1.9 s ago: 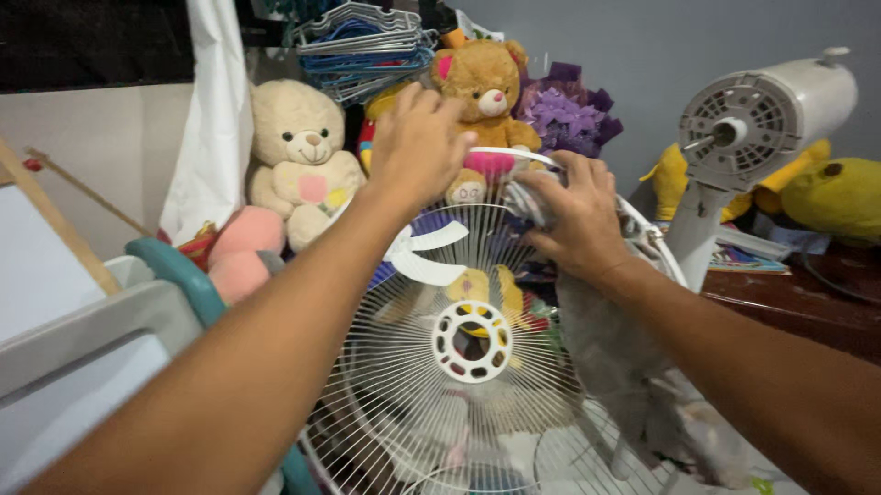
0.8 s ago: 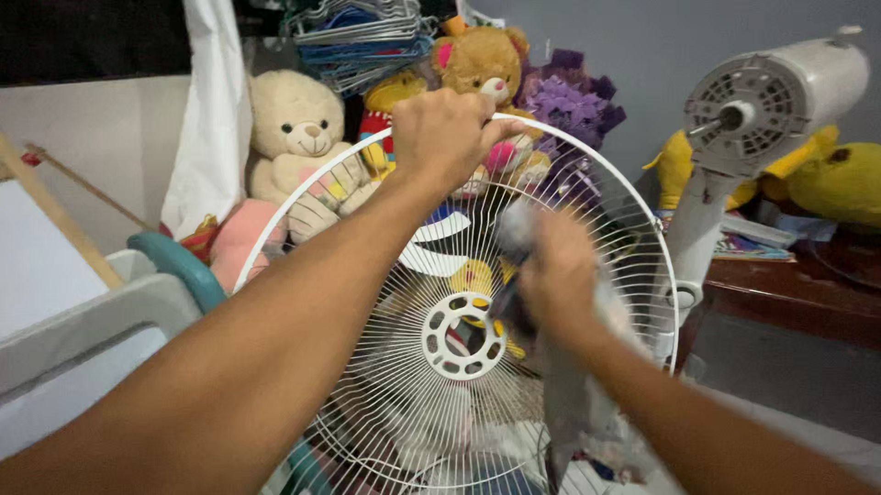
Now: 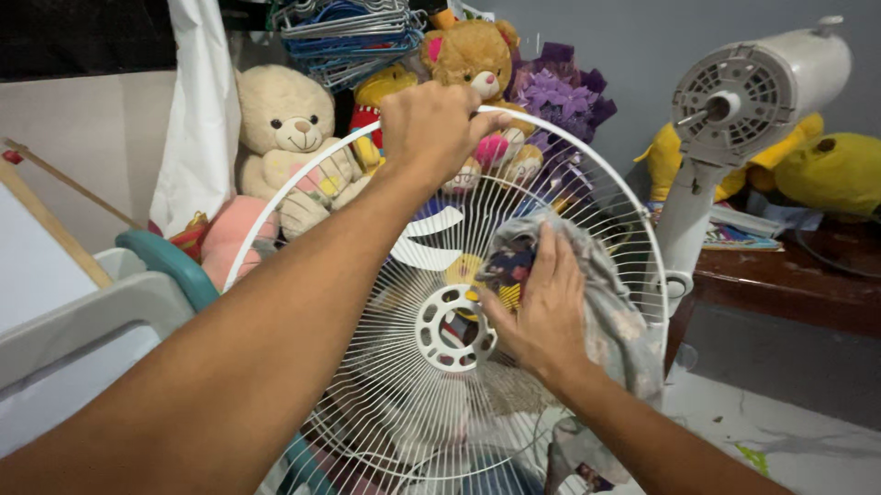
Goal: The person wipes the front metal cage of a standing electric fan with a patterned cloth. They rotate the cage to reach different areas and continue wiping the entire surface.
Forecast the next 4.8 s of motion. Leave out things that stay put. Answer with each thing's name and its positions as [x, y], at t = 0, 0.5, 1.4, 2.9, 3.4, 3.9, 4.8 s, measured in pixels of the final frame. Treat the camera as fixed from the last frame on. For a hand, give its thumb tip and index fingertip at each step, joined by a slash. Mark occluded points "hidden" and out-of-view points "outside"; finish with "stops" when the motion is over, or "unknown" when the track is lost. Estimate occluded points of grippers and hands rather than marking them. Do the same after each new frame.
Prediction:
white wire fan cage: [457, 327] [449, 333] [443, 331] [492, 334] [470, 347] [462, 351] [459, 346]
gray and navy floral cloth: [585, 302] [571, 339] [557, 371] [648, 292] [631, 278] [627, 287] [593, 309]
left hand: [512, 122]/[470, 111] [485, 122]/[447, 119] [476, 121]/[438, 122] [391, 144]/[363, 162] [466, 155]/[445, 128] [477, 159]/[441, 151] [484, 161]/[450, 143]
right hand: [486, 291]/[551, 226] [548, 232]/[564, 192] [472, 339]/[468, 323] [612, 205]/[592, 173] [552, 208]/[529, 175] [543, 205]/[531, 172] [497, 274]/[479, 235]

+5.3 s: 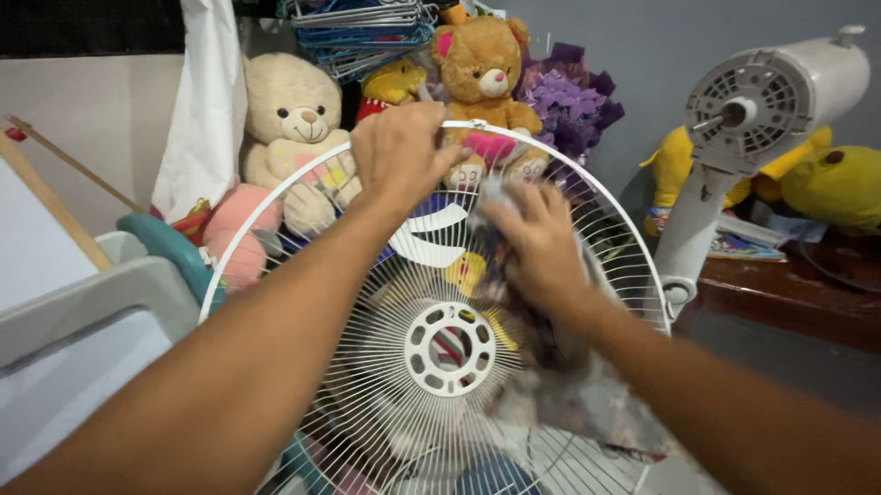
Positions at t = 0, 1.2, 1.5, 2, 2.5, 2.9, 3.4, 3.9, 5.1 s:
white wire fan cage: [450, 349] [462, 343] [453, 338] [448, 346] [441, 344] [463, 338] [442, 326] [464, 339] [456, 340]
gray and navy floral cloth: [557, 337] [555, 338] [540, 401] [562, 384] [588, 328] [618, 313] [593, 281] [554, 370] [548, 376]
left hand: [468, 156]/[434, 141] [448, 126]/[416, 127] [436, 130]/[399, 134] [428, 135]/[390, 141] [397, 129]/[353, 145] [378, 147]/[336, 169] [465, 95]/[425, 100] [410, 133]/[372, 151] [382, 148]/[345, 170]
right hand: [510, 238]/[488, 205] [533, 232]/[514, 193] [475, 366]/[453, 342] [499, 310]/[486, 282] [575, 241]/[559, 200] [548, 214]/[548, 174] [547, 172]/[522, 138] [474, 329]/[453, 301] [502, 301]/[482, 288]

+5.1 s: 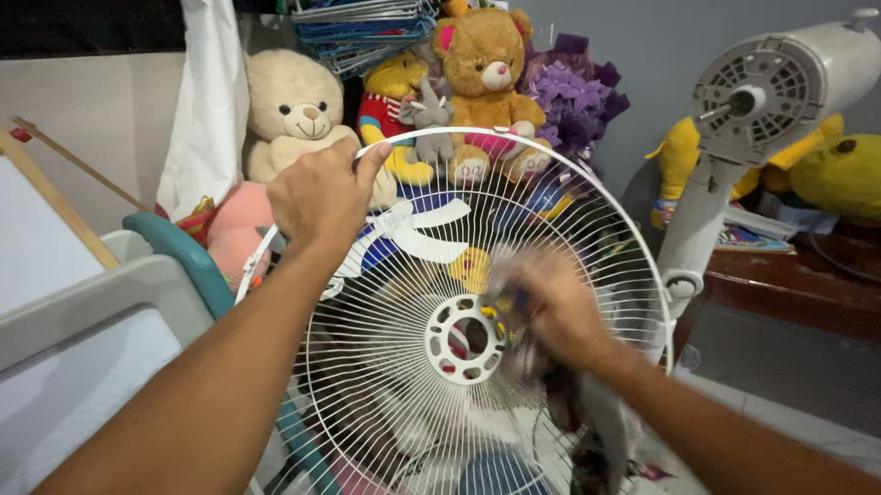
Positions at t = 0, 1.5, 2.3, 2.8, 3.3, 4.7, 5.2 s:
white wire fan cage: [467, 338] [481, 336] [472, 308] [479, 313] [483, 309] [477, 311] [509, 310]
gray and navy floral cloth: [562, 374] [524, 402] [545, 393] [525, 396] [539, 430] [504, 425] [622, 338]
left hand: [389, 145]/[352, 169] [425, 137]/[386, 152] [446, 87]/[398, 107] [489, 88]/[436, 103] [456, 97]/[409, 111] [448, 97]/[404, 106] [498, 96]/[449, 108]
right hand: [513, 299]/[492, 285] [467, 341]/[449, 319] [523, 311]/[509, 281] [462, 325]/[443, 303] [505, 378]/[493, 346] [472, 365]/[447, 330] [659, 254]/[675, 214]

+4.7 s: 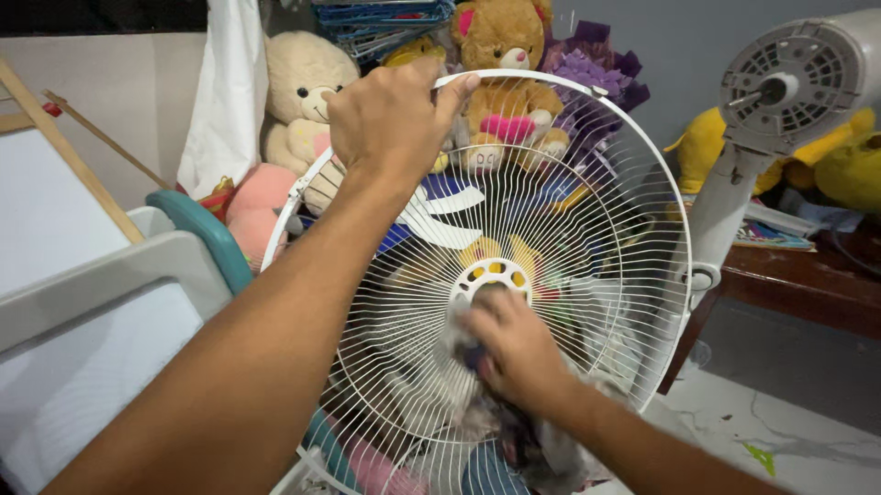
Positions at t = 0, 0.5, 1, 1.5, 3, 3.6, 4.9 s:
white wire fan cage: [491, 298] [524, 299] [513, 257] [486, 284] [628, 263] [635, 255] [671, 238]
gray and navy floral cloth: [512, 412] [637, 333] [687, 242] [657, 213] outside outside outside
left hand: [475, 80]/[429, 89] [525, 81]/[474, 93] [534, 95]/[483, 99] [512, 106]/[474, 106] [648, 28]/[586, 52] [687, 4]/[604, 28] outside
right hand: [483, 352]/[460, 317] [680, 250]/[699, 210] [807, 139]/[776, 151] [733, 96]/[707, 107] outside outside outside

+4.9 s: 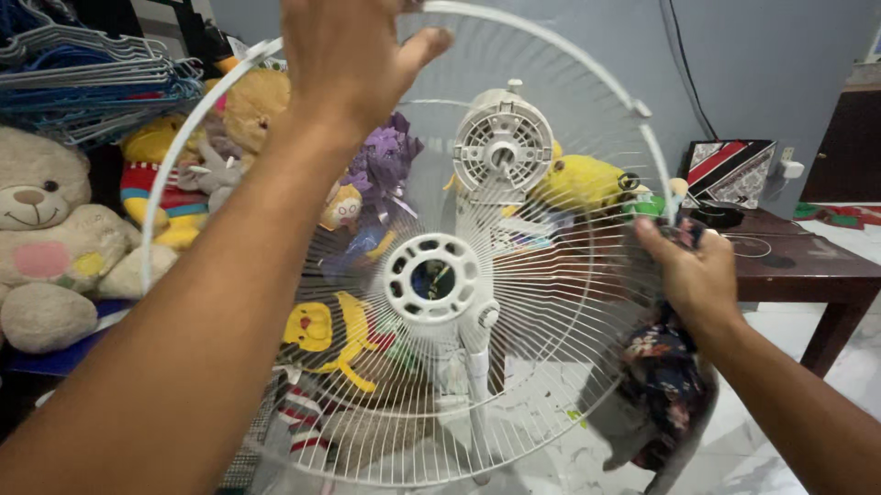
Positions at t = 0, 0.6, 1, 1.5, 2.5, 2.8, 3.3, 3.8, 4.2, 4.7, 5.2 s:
white wire fan cage: [432, 278] [493, 186] [504, 158] [509, 163] [449, 221] [439, 334] [452, 369] [470, 323] [466, 298] [470, 241] [487, 205]
gray and navy floral cloth: [668, 364] [665, 365] [661, 363] [657, 370] [682, 355] [666, 333] [668, 341] [735, 373] [715, 367] [724, 359] [749, 305]
left hand: [447, 41]/[412, 10] [293, 149]/[200, 80] [290, 188]/[246, 160] [288, 195]/[282, 169] [324, 149]/[223, 85] [459, 144]/[495, 48] [518, 218]/[494, 214] [318, 194]/[322, 207] [262, 220]/[277, 236] [249, 228]/[269, 239] [264, 217]/[289, 232]
right hand: [641, 225]/[642, 245] [706, 225]/[706, 224] [714, 217]/[717, 230] [715, 227]/[715, 241] [680, 192]/[686, 215] [591, 210]/[609, 206] [555, 240]/[585, 219] [713, 228]/[734, 236] [758, 237]/[713, 267] [695, 248]/[698, 244] [739, 171]/[747, 167]

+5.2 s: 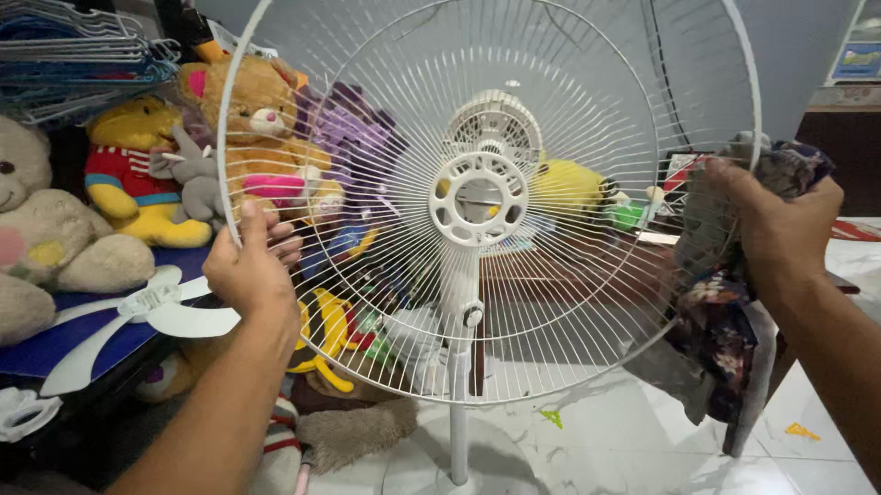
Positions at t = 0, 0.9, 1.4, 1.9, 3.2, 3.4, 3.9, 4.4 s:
white wire fan cage: [478, 198] [484, 180] [486, 151] [489, 145] [490, 149] [491, 149] stops
gray and navy floral cloth: [723, 302] [719, 301] [702, 280] [697, 275] [695, 287] [700, 285] [699, 290] [702, 325]
left hand: [247, 201]/[273, 219] [248, 171]/[271, 191] [266, 139]/[285, 162] [283, 123]/[299, 144] [463, 196]/[450, 110] [453, 193]/[471, 122] [492, 185]/[495, 129] [492, 183]/[495, 128]
right hand: [718, 174]/[726, 171] [729, 162]/[741, 162] [713, 138]/[728, 135] [709, 131]/[724, 124] [705, 145]/[737, 142] [705, 145]/[743, 148] [698, 148]/[740, 148] [730, 194]/[751, 195]

